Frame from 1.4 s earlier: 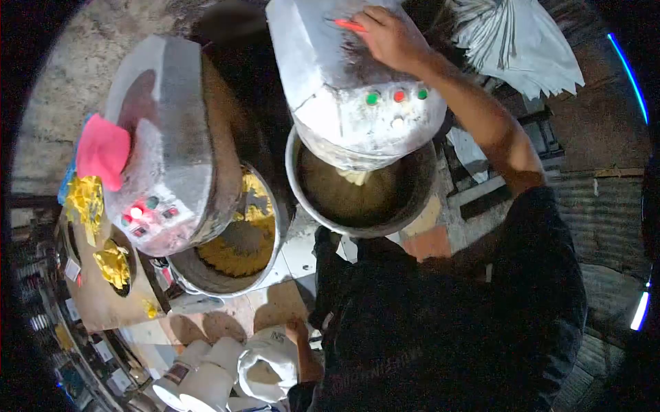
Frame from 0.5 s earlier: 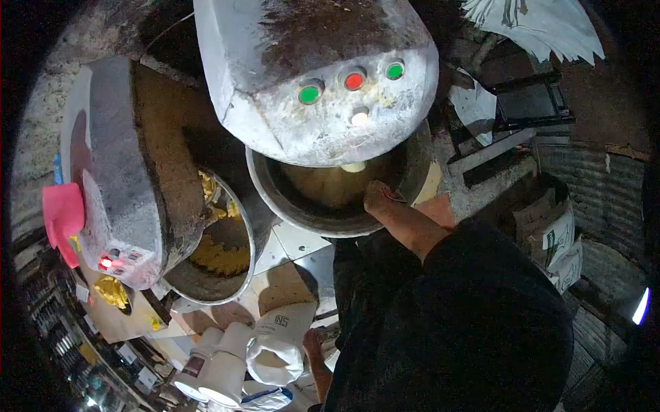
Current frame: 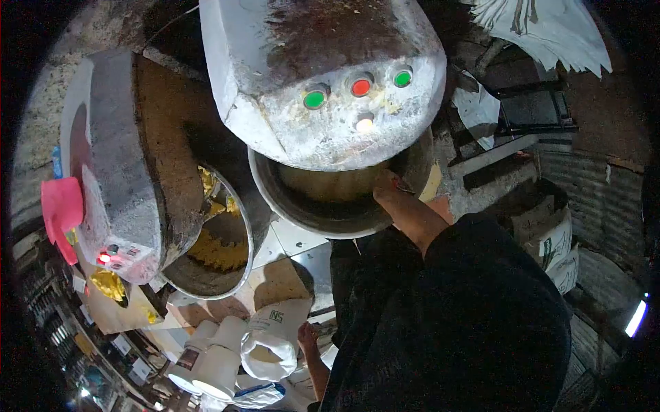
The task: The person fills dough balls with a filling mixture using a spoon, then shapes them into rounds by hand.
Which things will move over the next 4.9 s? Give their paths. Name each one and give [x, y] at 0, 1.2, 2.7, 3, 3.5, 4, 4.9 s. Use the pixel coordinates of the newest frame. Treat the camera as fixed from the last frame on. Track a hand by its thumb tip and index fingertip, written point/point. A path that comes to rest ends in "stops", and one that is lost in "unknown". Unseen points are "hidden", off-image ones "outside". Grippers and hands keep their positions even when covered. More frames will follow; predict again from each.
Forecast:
metal dough scraper with red handle: [400, 185] hidden hidden hidden hidden hidden [358, 177]
left hand: [311, 326]/[307, 321] [317, 331]/[317, 328] [331, 333]/[333, 331] [341, 333]/[338, 331] [331, 334]/[333, 330] [331, 333]/[332, 330] [309, 315]/[311, 313]

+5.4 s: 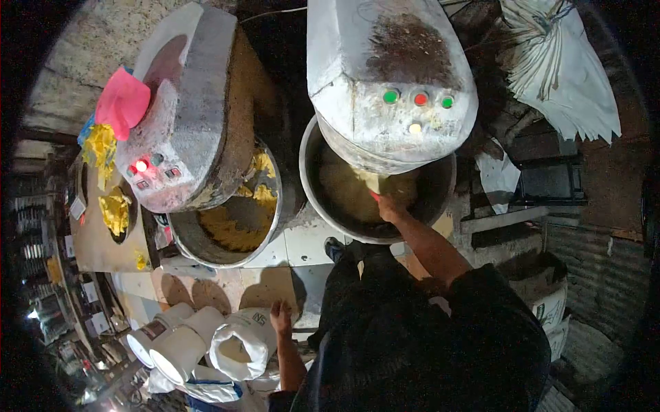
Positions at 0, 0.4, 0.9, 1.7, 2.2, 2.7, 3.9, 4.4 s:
metal dough scraper with red handle: [372, 190] [339, 206] [352, 200] [349, 226] [325, 285] [323, 229] [392, 189] [407, 192]
left hand: [281, 302]/[285, 302] [356, 209]/[362, 206] [361, 204]/[359, 207] [349, 230]/[350, 227] [325, 289]/[325, 287] [331, 238]/[330, 232] [334, 336]/[338, 337] [331, 344]/[334, 344]
right hand: [375, 201]/[377, 187] [365, 224]/[357, 204] [390, 262]/[401, 251] [371, 228]/[390, 218] [366, 220]/[362, 204] [359, 253]/[347, 226] [385, 191]/[386, 179] [398, 175]/[401, 169]

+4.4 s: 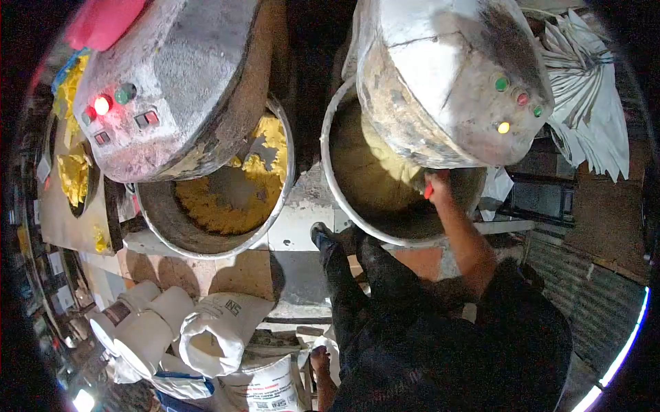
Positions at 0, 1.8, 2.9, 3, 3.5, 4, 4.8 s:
metal dough scraper with red handle: [426, 187] [512, 47] stops
pink plastic water scoop: [103, 21] [132, 1] [313, 216] [334, 233] [382, 235] [385, 226] [378, 228]
left hand: [322, 348]/[324, 347] [230, 316]/[232, 314] [278, 299]/[275, 299] [286, 306]/[278, 303] [293, 316]/[291, 314] [296, 308]/[295, 305] [299, 311]/[296, 307]

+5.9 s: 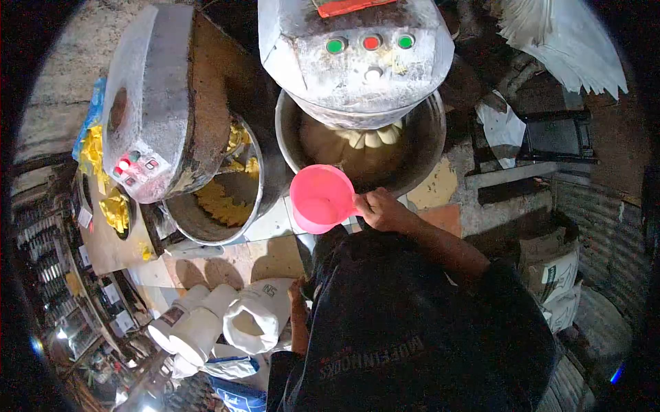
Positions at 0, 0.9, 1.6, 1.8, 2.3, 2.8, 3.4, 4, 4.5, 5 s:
pink plastic water scoop: [323, 198] [322, 198] [320, 200] [319, 201] [319, 202] [318, 203] [292, 190] [89, 164] [88, 134] [67, 204]
left hand: [305, 291]/[306, 290] [301, 278]/[301, 274] [304, 276]/[302, 273] [303, 306]/[305, 302] [305, 278]/[303, 275] [306, 291]/[304, 287] [294, 283]/[297, 283] [297, 305]/[298, 305] [259, 317]/[262, 313] [154, 295]/[156, 289]
right hand: [359, 211]/[355, 199] [356, 208]/[354, 202] [357, 211]/[352, 199] [356, 211]/[351, 199] [355, 214]/[350, 201] [355, 211]/[350, 202] [318, 187]/[329, 188] [88, 141]/[113, 142] [89, 113]/[102, 116] [61, 202]/[59, 190]

